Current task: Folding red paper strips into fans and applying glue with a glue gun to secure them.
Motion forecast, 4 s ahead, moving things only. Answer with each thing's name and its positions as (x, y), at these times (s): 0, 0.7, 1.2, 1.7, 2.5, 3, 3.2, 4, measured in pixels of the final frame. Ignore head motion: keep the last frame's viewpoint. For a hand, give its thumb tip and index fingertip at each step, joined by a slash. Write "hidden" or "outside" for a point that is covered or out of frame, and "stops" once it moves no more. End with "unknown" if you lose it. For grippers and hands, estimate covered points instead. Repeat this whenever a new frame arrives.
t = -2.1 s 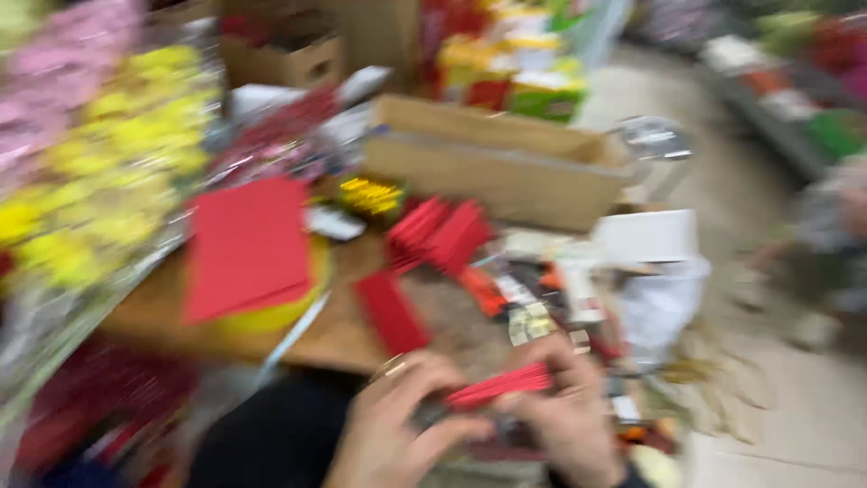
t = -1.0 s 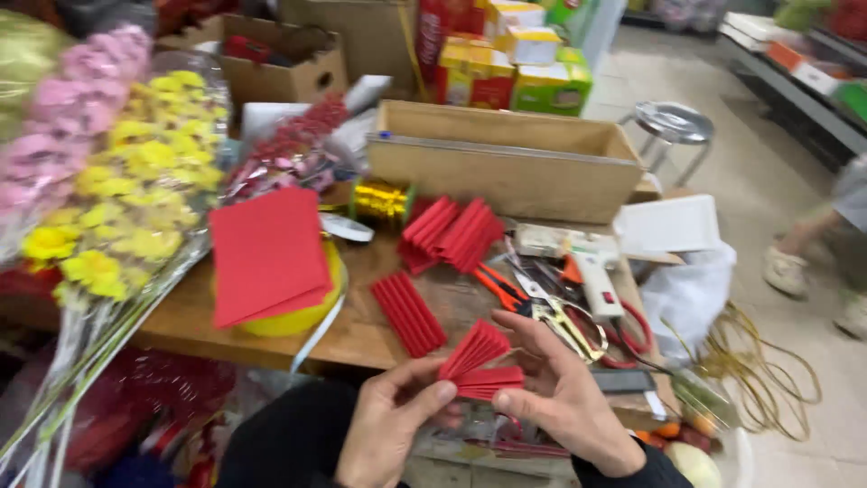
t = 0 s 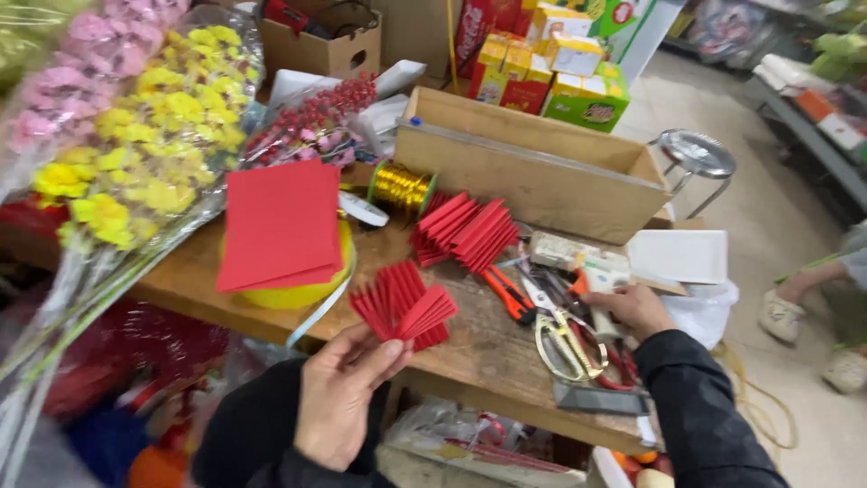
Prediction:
red pleated paper strip: (404, 317) (411, 318) (421, 311) (421, 314) (422, 318) stops
white hot glue gun: (593, 271) (705, 307) (625, 354) (555, 396) (549, 401) (557, 391) (563, 390) (571, 387)
left hand: (394, 347)/(388, 325) (406, 343)/(395, 329) (411, 348)/(392, 317) (418, 356)/(397, 323) stops
right hand: (579, 294)/(604, 302) (696, 385)/(669, 334) unknown

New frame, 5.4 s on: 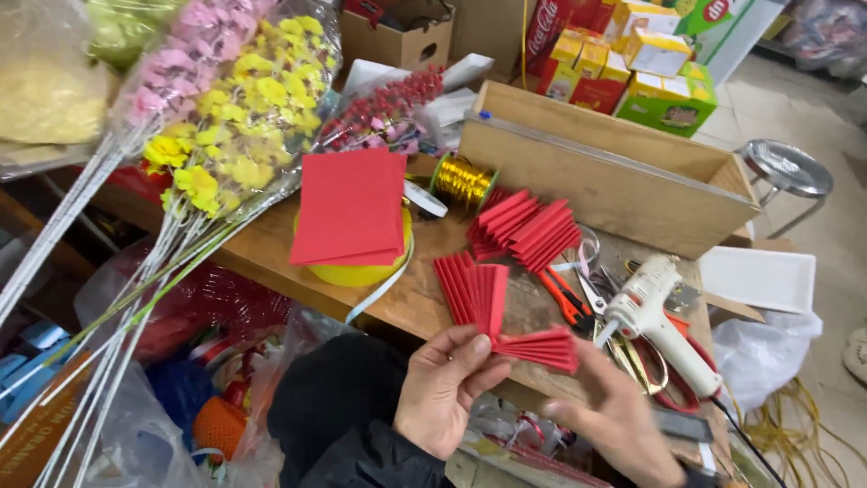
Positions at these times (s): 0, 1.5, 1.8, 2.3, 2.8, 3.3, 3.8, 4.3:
red pleated paper strip: (512, 333) (592, 392) (587, 386) (585, 393) (573, 401) (574, 414) (573, 418) (562, 420)
left hand: (483, 341)/(483, 332) (541, 405)/(543, 370) (537, 394)/(535, 368) (537, 394)/(537, 369) (546, 405)/(549, 376) (543, 408)/(549, 390) (556, 424)/(554, 395) (550, 416)/(552, 409)
right hand: (549, 399)/(557, 324) (552, 417)/(573, 372) (566, 447)/(571, 341) (593, 437)/(619, 367) (586, 424)/(607, 392) (589, 429)/(607, 418) (589, 430)/(605, 424) (582, 428)/(593, 424)

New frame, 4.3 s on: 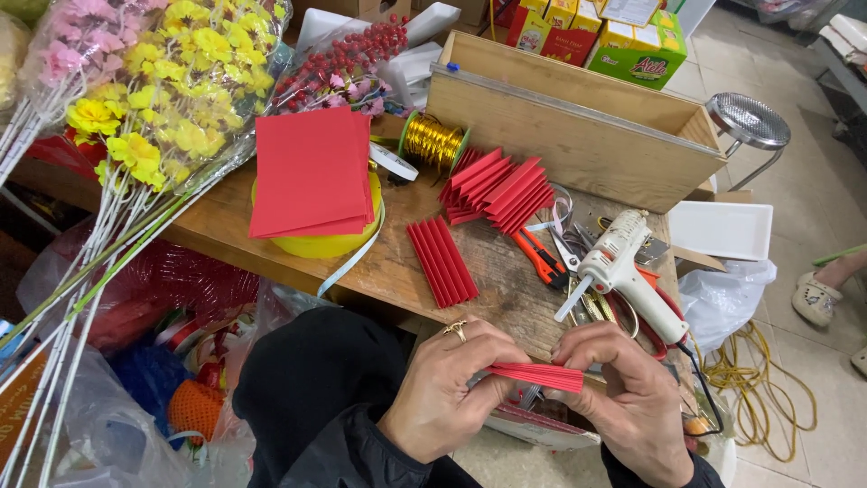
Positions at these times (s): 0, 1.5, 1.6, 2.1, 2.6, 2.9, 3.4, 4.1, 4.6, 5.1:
red pleated paper strip: (539, 375) (526, 370) (527, 372) (529, 360) (531, 357) (531, 358) (525, 347) (518, 348) (517, 350) (508, 352)
left hand: (527, 372)/(528, 366) (521, 376)/(521, 360) (524, 378)/(523, 365) (511, 363)/(505, 353) (507, 361)/(505, 351) (509, 362)/(504, 350) (497, 352)/(491, 341) (498, 355)/(494, 341) (503, 358)/(500, 343) (502, 361)/(496, 350)
right hand: (559, 381)/(569, 377) (544, 376)/(544, 372) (540, 380)/(542, 376) (545, 370)/(549, 365) (548, 369)/(550, 363) (548, 368)/(551, 363) (544, 358)/(546, 354) (535, 360)/(540, 354) (532, 360)/(539, 356) (524, 362)/(530, 360)

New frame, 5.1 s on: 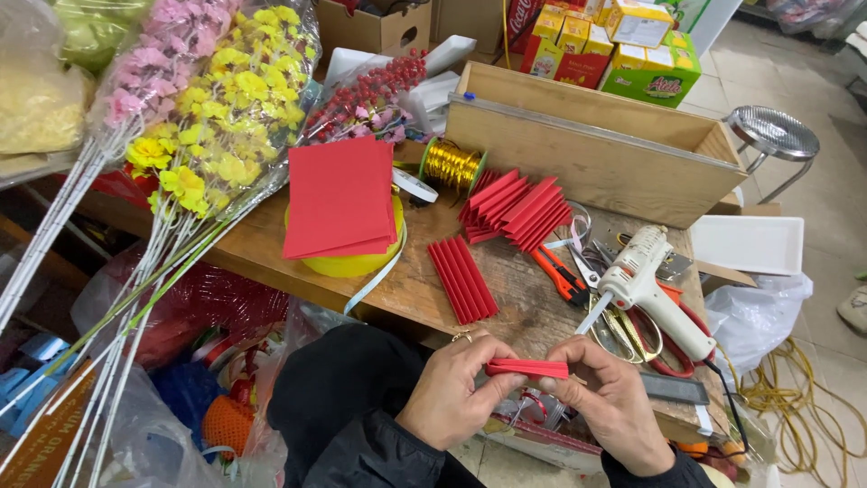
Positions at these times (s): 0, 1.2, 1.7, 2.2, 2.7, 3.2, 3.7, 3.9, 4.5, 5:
red pleated paper strip: (528, 367) (543, 361) (542, 359) (543, 356) (548, 333) (553, 261) (446, 121) (442, 122) (477, 268) (501, 312)
stack of flat red paper sheets: (341, 197) (342, 193) (311, 154) (325, 146) (318, 164) stops
green spool of gold wire: (452, 164) (452, 164) (452, 164) (452, 164) (452, 164) (447, 146) (429, 147) stops
left hand: (522, 376)/(516, 366) (299, 237)/(302, 248) (268, 143)/(258, 134) (281, 160)/(279, 157) (480, 171)/(425, 135) (444, 127)/(426, 148) (443, 169)/(435, 168) (505, 250)/(504, 245) (478, 275)/(478, 266) (498, 322)/(503, 307)
right hand: (544, 378)/(551, 376) (560, 373)/(562, 363) (556, 373)/(559, 361) (556, 369)/(560, 358) (562, 336)/(565, 327) (569, 262)/(569, 259) (455, 118)/(464, 117) (450, 120)/(460, 120) (490, 281)/(499, 275) (511, 322)/(519, 320)

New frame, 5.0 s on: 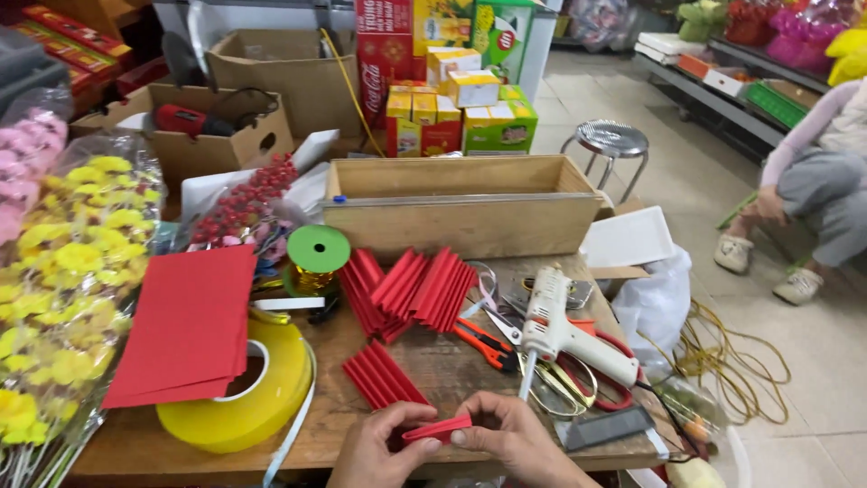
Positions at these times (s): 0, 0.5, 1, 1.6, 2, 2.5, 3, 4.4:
red pleated paper strip: (436, 428) (447, 441) (455, 453) (319, 448) outside (202, 472) (196, 472) outside
red pleated paper strip: (383, 378) (383, 378) (383, 378) (383, 378) (383, 378) (383, 378) (383, 378) (404, 437)
large yellow tape roll: (237, 389) (237, 389) (237, 389) (237, 389) (234, 405) (220, 395) (222, 402) (231, 413)
left hand: (437, 442)/(437, 420) (449, 452)/(446, 416) (449, 467)/(446, 439) (298, 477)/(280, 452) outside outside (186, 478)/outside (397, 456)/(392, 448)
right hand: (450, 438)/(458, 429) (467, 446)/(476, 444) (474, 466)/(478, 459) (356, 435)/(351, 427) (261, 469)/(218, 403) (243, 440)/(210, 376) (240, 458)/(209, 397) (416, 473)/(410, 438)

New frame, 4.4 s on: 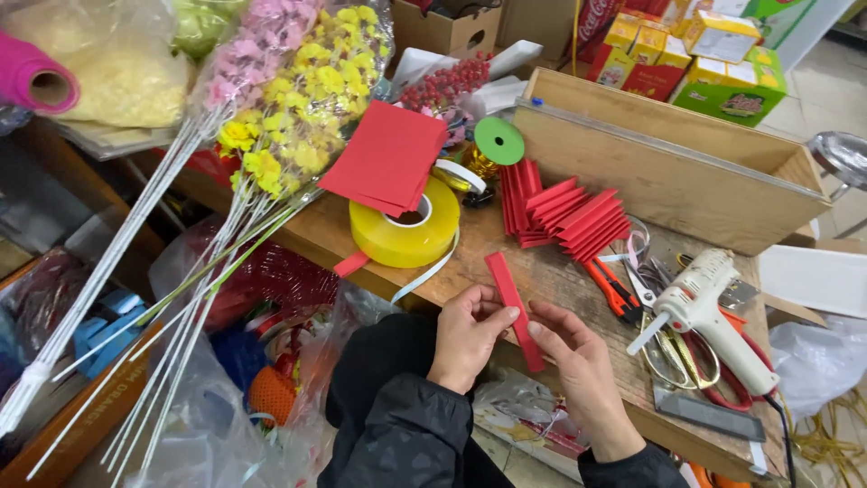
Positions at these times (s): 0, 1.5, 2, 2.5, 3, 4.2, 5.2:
red pleated paper strip: (515, 310) (536, 333) (538, 337) (539, 338) (534, 335) (583, 310) (593, 316)
left hand: (517, 310)/(514, 303) (537, 334)/(539, 325) (539, 338)/(538, 321) (542, 340)/(541, 326) (529, 336)/(531, 323) (561, 326)/(554, 302) (558, 332)/(554, 298)
right hand: (530, 327)/(529, 306) (544, 334)/(543, 323) (538, 336)/(539, 327) (541, 338)/(543, 328) (531, 389)/(554, 290) (570, 347)/(598, 252) (594, 360)/(616, 272)

